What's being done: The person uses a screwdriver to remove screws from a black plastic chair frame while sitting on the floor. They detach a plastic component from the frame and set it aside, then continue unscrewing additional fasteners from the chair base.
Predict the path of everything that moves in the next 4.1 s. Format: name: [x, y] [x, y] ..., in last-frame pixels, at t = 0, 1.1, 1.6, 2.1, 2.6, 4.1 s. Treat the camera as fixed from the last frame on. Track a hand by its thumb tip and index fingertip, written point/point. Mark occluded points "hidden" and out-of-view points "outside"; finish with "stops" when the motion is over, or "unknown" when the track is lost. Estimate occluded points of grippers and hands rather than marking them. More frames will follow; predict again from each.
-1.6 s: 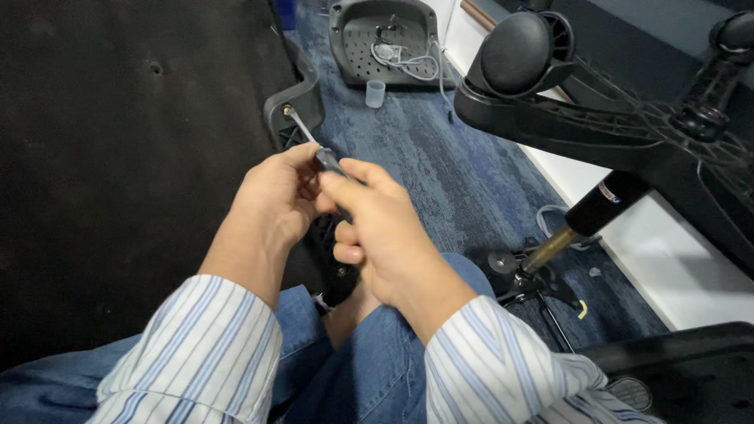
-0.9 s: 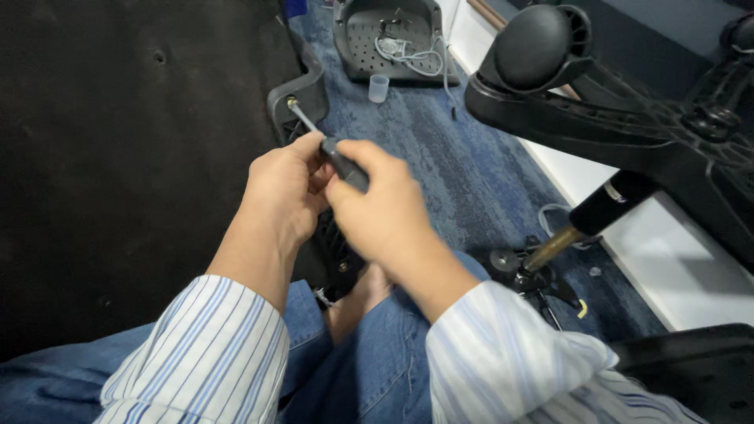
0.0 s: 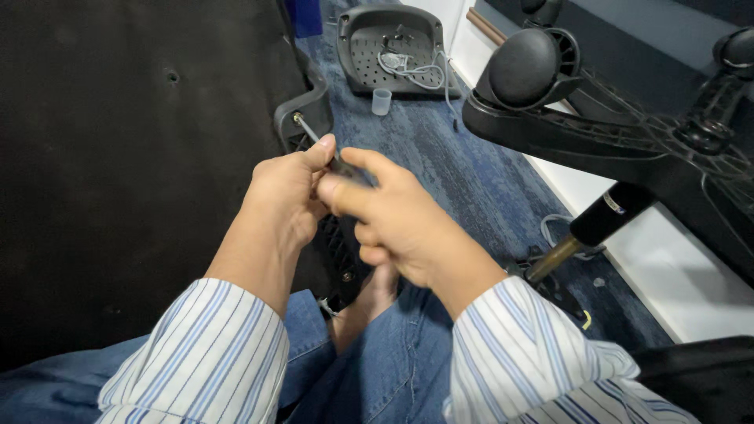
right hand: [332, 191]/[340, 163] [325, 196]/[340, 170] [347, 185]/[350, 134] [339, 187]/[350, 179] [335, 194]/[350, 162] [346, 169]/[346, 170]

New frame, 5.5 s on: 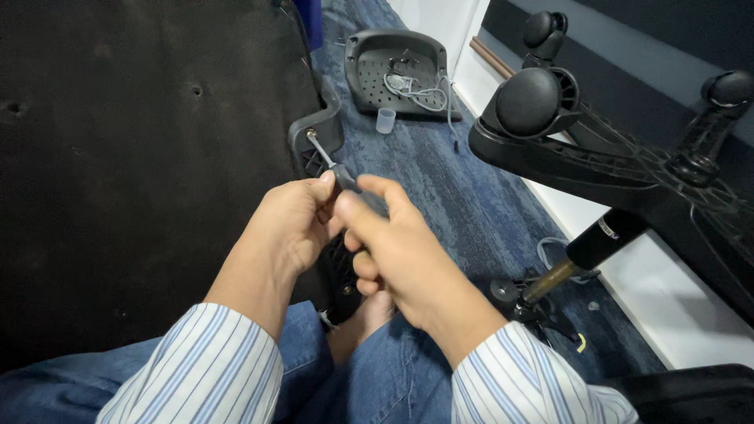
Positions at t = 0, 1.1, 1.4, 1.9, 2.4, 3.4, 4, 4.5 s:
black-handled screwdriver: [341, 174] [349, 190] [348, 187] [346, 183] [342, 185] [351, 183] stops
left hand: [326, 175]/[337, 180] [335, 169]/[341, 178] [338, 170]/[345, 181] [329, 166]/[338, 179] [331, 174]/[337, 186] [341, 168]/[342, 183] [341, 166]/[352, 177] [341, 175]/[344, 180]
right hand: [353, 213]/[361, 195] [351, 206]/[360, 194] [345, 205]/[363, 191] [344, 209]/[356, 187] [354, 196]/[351, 208] [361, 194]/[361, 202] [339, 206]/[361, 176] [362, 202]/[375, 199]

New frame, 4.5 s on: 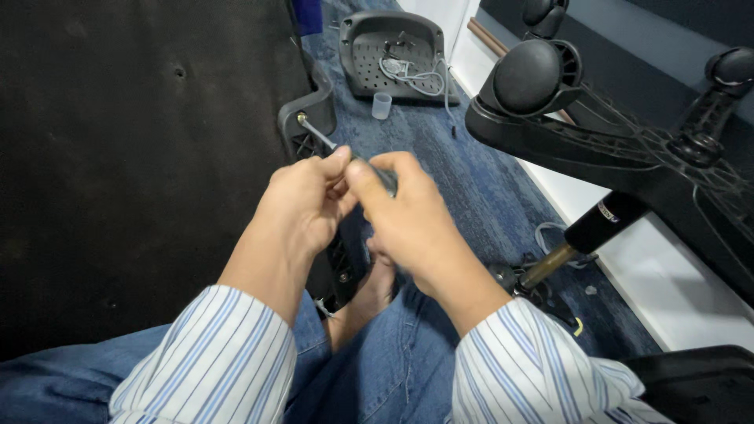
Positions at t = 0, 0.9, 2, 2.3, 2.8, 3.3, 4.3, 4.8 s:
black-handled screwdriver: [352, 160] [353, 161] [349, 164] [353, 161] [354, 165] [352, 156] [352, 146] [349, 141]
left hand: [339, 152]/[342, 158] [344, 142]/[348, 152] [338, 137]/[346, 148] [342, 145]/[346, 154] [343, 147]/[348, 151] [343, 150]/[352, 151] [342, 144]/[354, 143] [343, 132]/[351, 144]
right hand: [361, 179]/[375, 177] [350, 182]/[361, 157] [331, 181]/[338, 140] [349, 183]/[362, 146] [355, 188]/[358, 147] [361, 175]/[383, 138] [357, 172]/[368, 135] [360, 160]/[396, 135]

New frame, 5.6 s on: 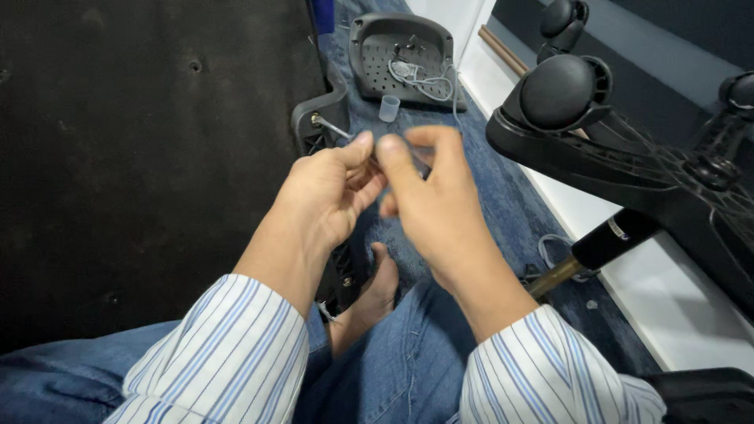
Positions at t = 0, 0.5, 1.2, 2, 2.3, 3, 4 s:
black-handled screwdriver: [373, 150] [367, 152] [363, 159] [343, 134] [348, 124] [353, 140] [363, 136]
left hand: [366, 134]/[374, 143] [358, 136]/[367, 150] [358, 128]/[359, 153] [337, 106]/[365, 140] [336, 103]/[364, 123] [320, 127]/[345, 143] [334, 157]/[319, 152]
right hand: [391, 148]/[407, 142] [379, 156]/[388, 149] [370, 169]/[376, 167] [358, 112]/[369, 128] [353, 133]/[364, 124] [357, 165]/[378, 147] [369, 156]/[391, 109]

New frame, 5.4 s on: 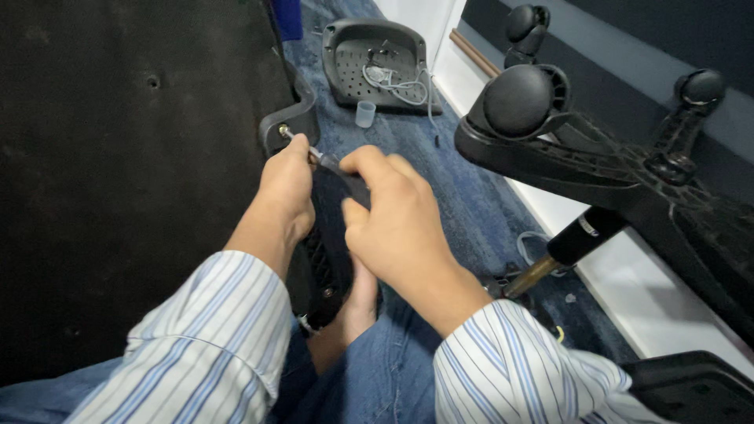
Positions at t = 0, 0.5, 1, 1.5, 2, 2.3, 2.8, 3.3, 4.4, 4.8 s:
black-handled screwdriver: [335, 168] [333, 164] [331, 163] [343, 164] [341, 154] [335, 162] [335, 172] [344, 147] [377, 301] [362, 326]
left hand: [302, 138]/[318, 153] [298, 133]/[315, 151] [310, 135]/[332, 156] [317, 154]/[316, 170] [300, 135]/[316, 166] [314, 128]/[351, 148] [315, 135]/[338, 155] [309, 158]/[320, 179] [307, 290]/[312, 290] [333, 301]/[347, 318]
right hand: [338, 179]/[355, 149] [327, 177]/[346, 150] [346, 194]/[340, 154] [344, 197]/[353, 140] [353, 177]/[376, 151] [341, 191]/[359, 134] [334, 203]/[340, 157] [355, 158]/[362, 136] [391, 322]/[393, 304] [373, 344]/[376, 328]

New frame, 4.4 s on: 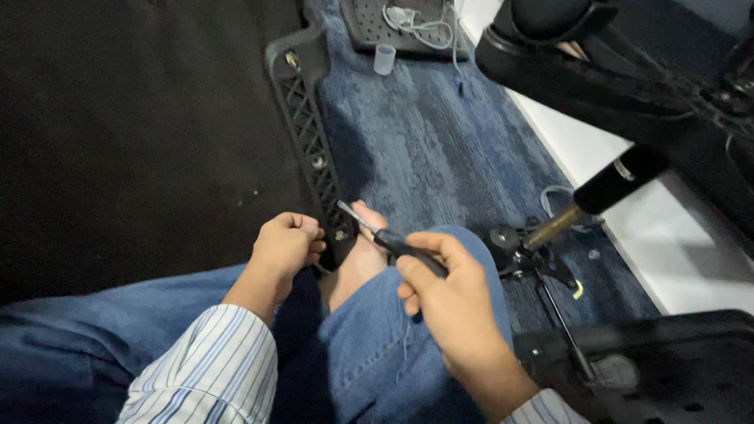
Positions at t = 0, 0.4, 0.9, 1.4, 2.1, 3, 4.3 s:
black-handled screwdriver: [386, 239] [370, 265] [371, 264] [370, 262] [368, 260] [370, 264] [372, 254]
left hand: [314, 228]/[319, 228] [341, 241]/[355, 258] [354, 241]/[361, 254] [351, 246]/[361, 252] [348, 243]/[357, 249] [352, 242]/[364, 252] [357, 233]/[372, 247]
right hand: [400, 261]/[404, 243] [380, 283]/[384, 267] [391, 277]/[392, 271] [381, 275]/[375, 273] [377, 285]/[371, 273] [376, 289]/[372, 278] [386, 262]/[375, 263]

